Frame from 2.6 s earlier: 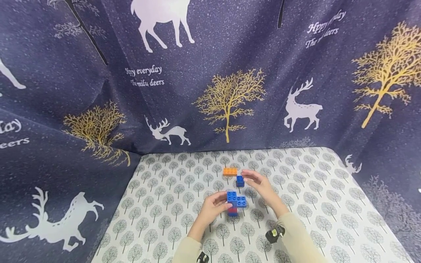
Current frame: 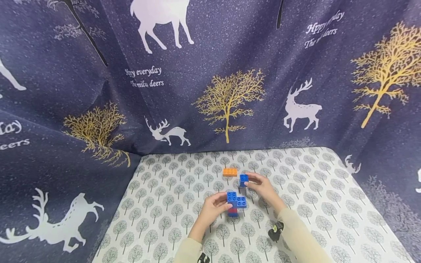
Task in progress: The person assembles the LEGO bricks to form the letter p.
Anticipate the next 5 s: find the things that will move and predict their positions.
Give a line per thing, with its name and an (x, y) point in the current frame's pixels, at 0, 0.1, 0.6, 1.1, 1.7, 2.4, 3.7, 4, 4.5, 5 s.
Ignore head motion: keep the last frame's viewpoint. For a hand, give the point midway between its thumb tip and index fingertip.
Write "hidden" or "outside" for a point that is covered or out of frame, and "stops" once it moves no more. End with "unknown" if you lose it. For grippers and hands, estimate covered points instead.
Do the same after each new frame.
small blue square brick: (243, 180) (244, 180) (246, 184) (248, 189) (248, 195) stops
right hand: (245, 179) (245, 180) (247, 183) (249, 189) (250, 197) (247, 198) (244, 197) (245, 197) (245, 196) (245, 188)

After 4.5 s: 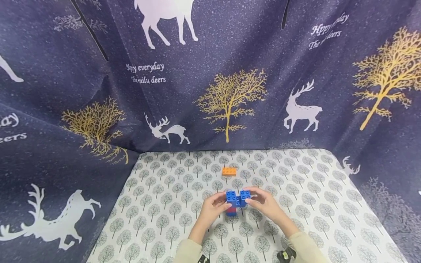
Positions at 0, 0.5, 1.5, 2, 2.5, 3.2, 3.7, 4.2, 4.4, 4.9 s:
right hand: (245, 196) (245, 188) (240, 166) (236, 168) (231, 170) (231, 173) (232, 174) (236, 171) stops

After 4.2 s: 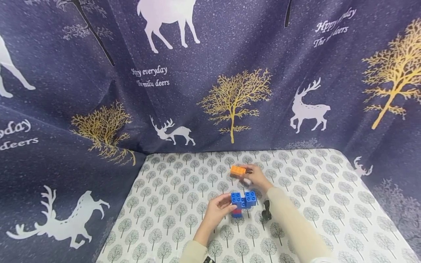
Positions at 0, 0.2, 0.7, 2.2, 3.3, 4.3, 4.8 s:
orange rectangular brick: (238, 171) (239, 169) (238, 169) (241, 194) stops
right hand: (241, 172) (241, 170) (241, 170) (243, 193) (243, 196) stops

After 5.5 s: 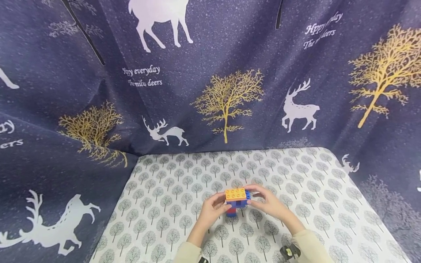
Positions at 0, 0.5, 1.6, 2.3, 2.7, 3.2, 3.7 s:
small blue square brick: (247, 196) (247, 196) (243, 192) (237, 182) (236, 180) stops
orange rectangular brick: (236, 194) (235, 195) (233, 185) (228, 174) stops
blue and red brick stack: (232, 207) (232, 207) (231, 204) (227, 196) (226, 193) stops
left hand: (229, 201) (228, 201) (224, 196) (220, 187) stops
right hand: (245, 196) (247, 198) (247, 189) (241, 178) (239, 177) (238, 178) (237, 180)

